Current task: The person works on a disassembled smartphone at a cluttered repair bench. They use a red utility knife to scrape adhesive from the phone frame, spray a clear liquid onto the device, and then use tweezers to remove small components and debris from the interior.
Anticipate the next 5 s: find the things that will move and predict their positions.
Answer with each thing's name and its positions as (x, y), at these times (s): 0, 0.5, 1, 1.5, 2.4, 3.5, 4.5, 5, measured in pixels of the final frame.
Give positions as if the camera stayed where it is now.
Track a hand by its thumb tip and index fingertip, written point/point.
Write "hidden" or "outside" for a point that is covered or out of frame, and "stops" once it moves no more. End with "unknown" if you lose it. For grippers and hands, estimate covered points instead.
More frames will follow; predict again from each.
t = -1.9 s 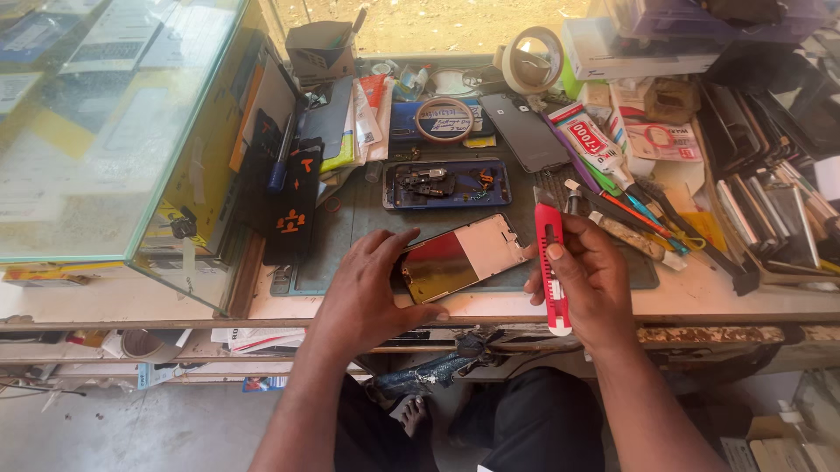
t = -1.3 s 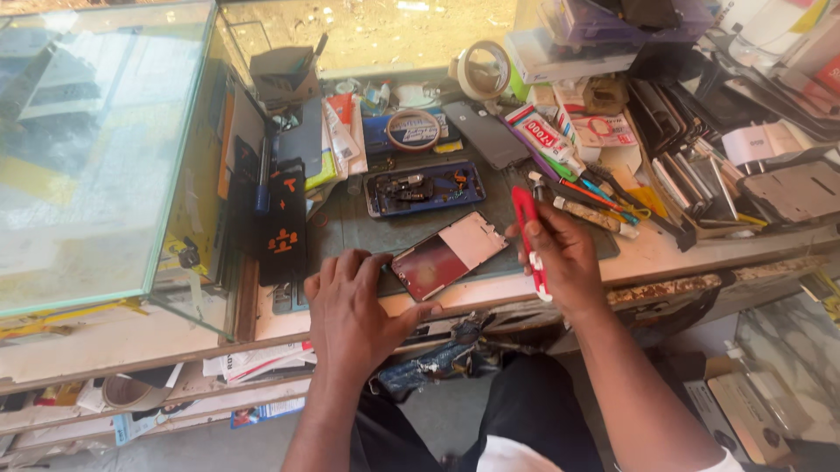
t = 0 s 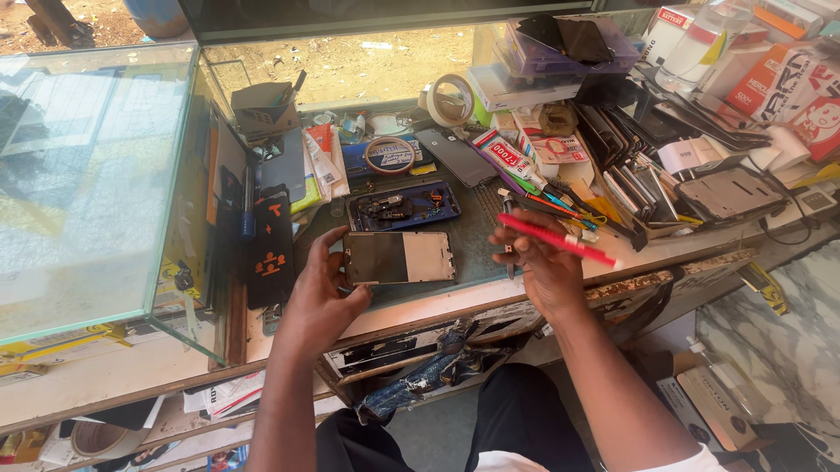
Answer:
black and silver phone screen panel: (399, 257) (402, 266) (406, 265) (408, 267) (414, 276) stops
red utility knife: (558, 241) (549, 297) (569, 189) (575, 151) (518, 239) (517, 234) (547, 265) (545, 278)
left hand: (370, 286)/(343, 225) (400, 306)/(357, 232) (411, 302)/(355, 235) (412, 302)/(363, 249) (413, 313)/(380, 257) (413, 308)/(381, 256) (412, 309)/(379, 255) (402, 315)/(381, 247)
right hand: (521, 241)/(515, 210) (505, 286)/(497, 256) (539, 222)/(568, 237) (547, 178)/(554, 187) (473, 241)/(470, 228) (470, 246)/(465, 234) (500, 281)/(488, 265) (493, 278)/(486, 265)

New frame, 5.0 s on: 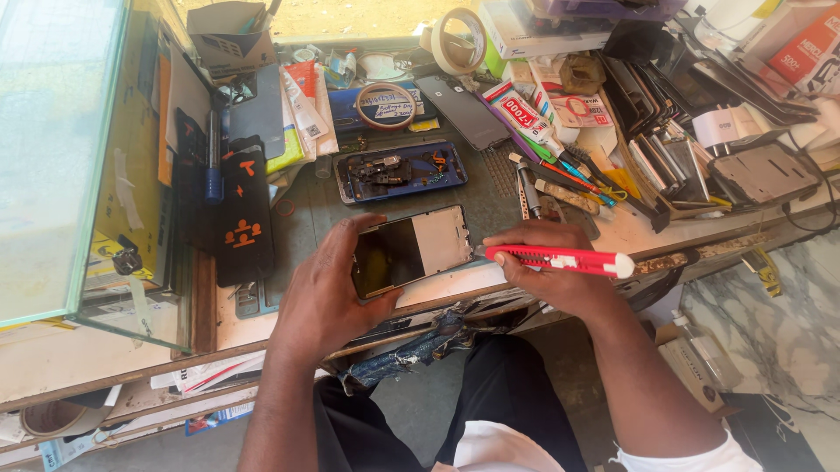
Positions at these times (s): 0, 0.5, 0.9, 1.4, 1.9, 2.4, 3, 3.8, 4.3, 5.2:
black and silver phone screen panel: (412, 250) (414, 256) (419, 255) (423, 258) (434, 262) stops
red utility knife: (556, 260) (556, 275) (565, 283) (570, 302) (568, 322) (574, 322) (565, 319) (557, 328) (558, 329) (532, 343)
left hand: (397, 294)/(375, 217) (398, 306)/(379, 230) (402, 306)/(384, 230) (397, 315)/(389, 229) (403, 320)/(402, 232) (393, 309)/(407, 232) stops
right hand: (498, 256)/(491, 241) (500, 261)/(497, 243) (510, 264)/(507, 246) (523, 280)/(527, 255) (519, 294)/(525, 270) (523, 293)/(531, 269) (515, 291)/(522, 266) (509, 292)/(522, 267) (509, 293)/(521, 269) (486, 312)/(499, 285)

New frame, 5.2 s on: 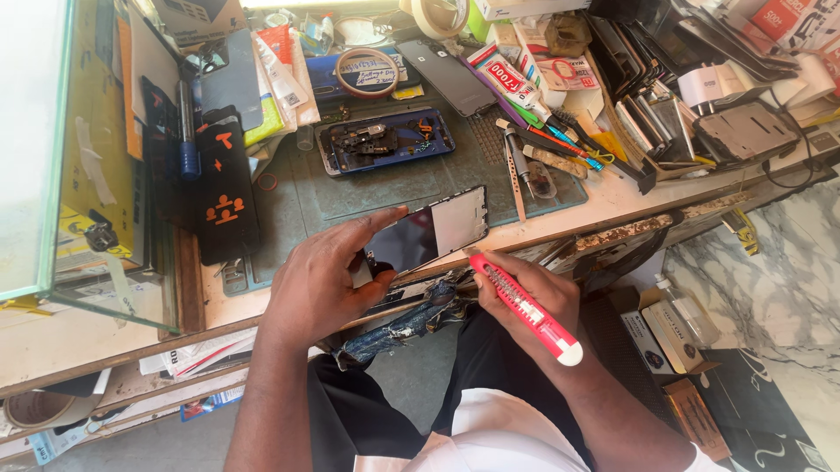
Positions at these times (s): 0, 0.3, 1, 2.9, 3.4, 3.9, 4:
black and silver phone screen panel: (427, 233) (427, 234) (428, 232) (397, 224) (347, 221) (403, 357) (400, 357)
red utility knife: (525, 307) (526, 314) (484, 316) (552, 150) stops
clear spray bottle: hidden hidden hidden hidden (828, 15) (563, 359) (545, 365)
left hand: (390, 283)/(401, 206) (392, 273)/(401, 202) (389, 263)/(400, 199) (403, 262)/(350, 190) (344, 231)/(312, 167) (376, 313)/(408, 285) (373, 312)/(414, 302)
right hand: (478, 281)/(491, 253) (478, 285)/(486, 257) (434, 305)/(431, 278) unknown

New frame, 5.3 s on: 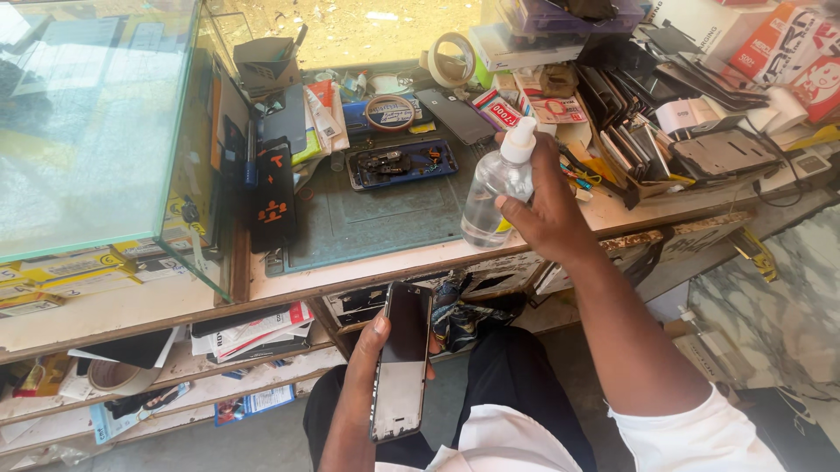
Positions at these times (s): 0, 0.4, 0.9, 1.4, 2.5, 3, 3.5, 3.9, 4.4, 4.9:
black and silver phone screen panel: (402, 362) (404, 356) (394, 336) (420, 344) (428, 350) (426, 347) (426, 345) (425, 340) (425, 287) (420, 275)
clear spray bottle: (497, 187) (501, 185) (520, 245) (505, 316) (491, 327) (488, 334) (487, 340) (485, 347) (486, 330) (484, 340)
left hand: (380, 318)/(418, 318) (378, 315)/(423, 318) (357, 293)/(402, 273) (387, 295)/(437, 282) (401, 304)/(450, 323) (401, 304)/(446, 312) (405, 302)/(448, 312) (402, 299)/(443, 310) (400, 249)/(443, 261) (390, 241)/(436, 247)
right hand: (486, 196)/(503, 138) (479, 198)/(506, 120) (507, 255)/(547, 154) (479, 333)/(487, 258) (464, 344)/(468, 278) (468, 349)/(462, 288) (464, 357)/(459, 296) (463, 366)/(458, 304) (460, 346)/(461, 281) (458, 354)/(458, 290)

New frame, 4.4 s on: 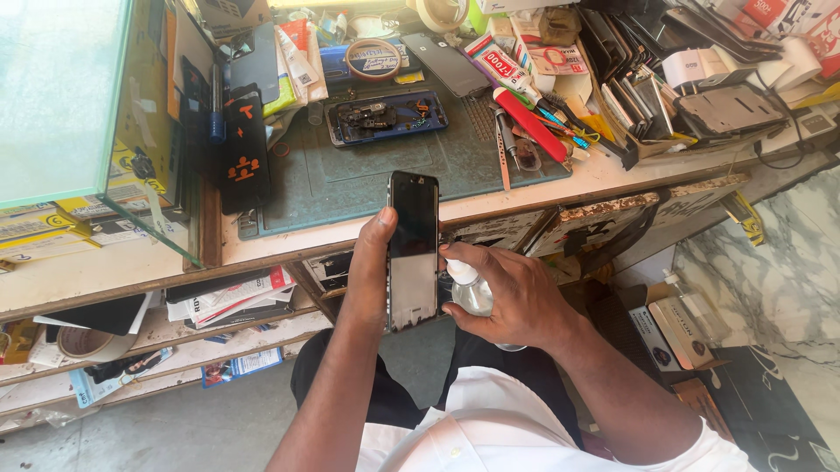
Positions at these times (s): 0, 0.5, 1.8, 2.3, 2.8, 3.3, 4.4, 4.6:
black and silver phone screen panel: (412, 252) (407, 240) (390, 218) (407, 219) (439, 208) (449, 210) (462, 207) (463, 209)
clear spray bottle: (475, 296) (472, 306) (483, 317) (493, 303) (525, 259) (501, 276) (482, 296) (480, 303)
left hand: (385, 212)/(431, 224) (374, 203)/(424, 209) (374, 253)/(361, 160) (400, 274)/(357, 174) (430, 265)/(377, 195) (439, 267)/(392, 210) (452, 258)/(413, 203) (451, 258)/(419, 202)
right hand: (448, 311)/(450, 246) (446, 320)/(446, 255) (457, 338)/(454, 253) (464, 318)/(481, 237) (491, 275)/(523, 199) (468, 295)/(487, 222) (454, 314)/(464, 251) (451, 318)/(457, 255)

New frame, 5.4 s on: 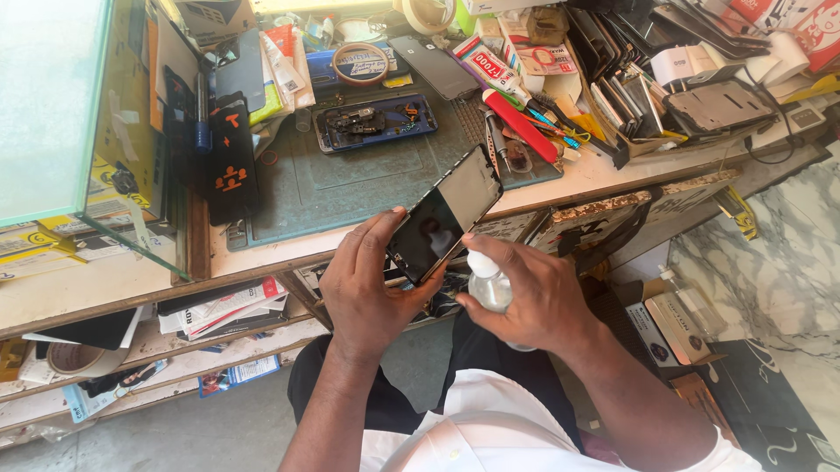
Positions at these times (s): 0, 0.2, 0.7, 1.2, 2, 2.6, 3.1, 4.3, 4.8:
black and silver phone screen panel: (445, 215) (445, 215) (443, 218) (442, 227) (434, 315) (446, 360) (429, 318) (368, 186) (378, 184)
clear spray bottle: (492, 291) (501, 288) (525, 267) (532, 259) (538, 254) (467, 288) (511, 242) hidden outside
left hand: (441, 264)/(399, 210) (441, 264)/(399, 211) (438, 267)/(397, 214) (439, 275)/(396, 213) (396, 329)/(404, 270) (394, 337)/(435, 290) (386, 317)/(407, 265) (373, 201)/(327, 176) (388, 206)/(339, 175)
right hand: (460, 302)/(470, 235) (465, 292)/(483, 223) (489, 258)/(522, 189) (497, 253)/(532, 180) (511, 284)/(500, 203) (456, 312)/(422, 256) (482, 271)/(492, 176) unknown

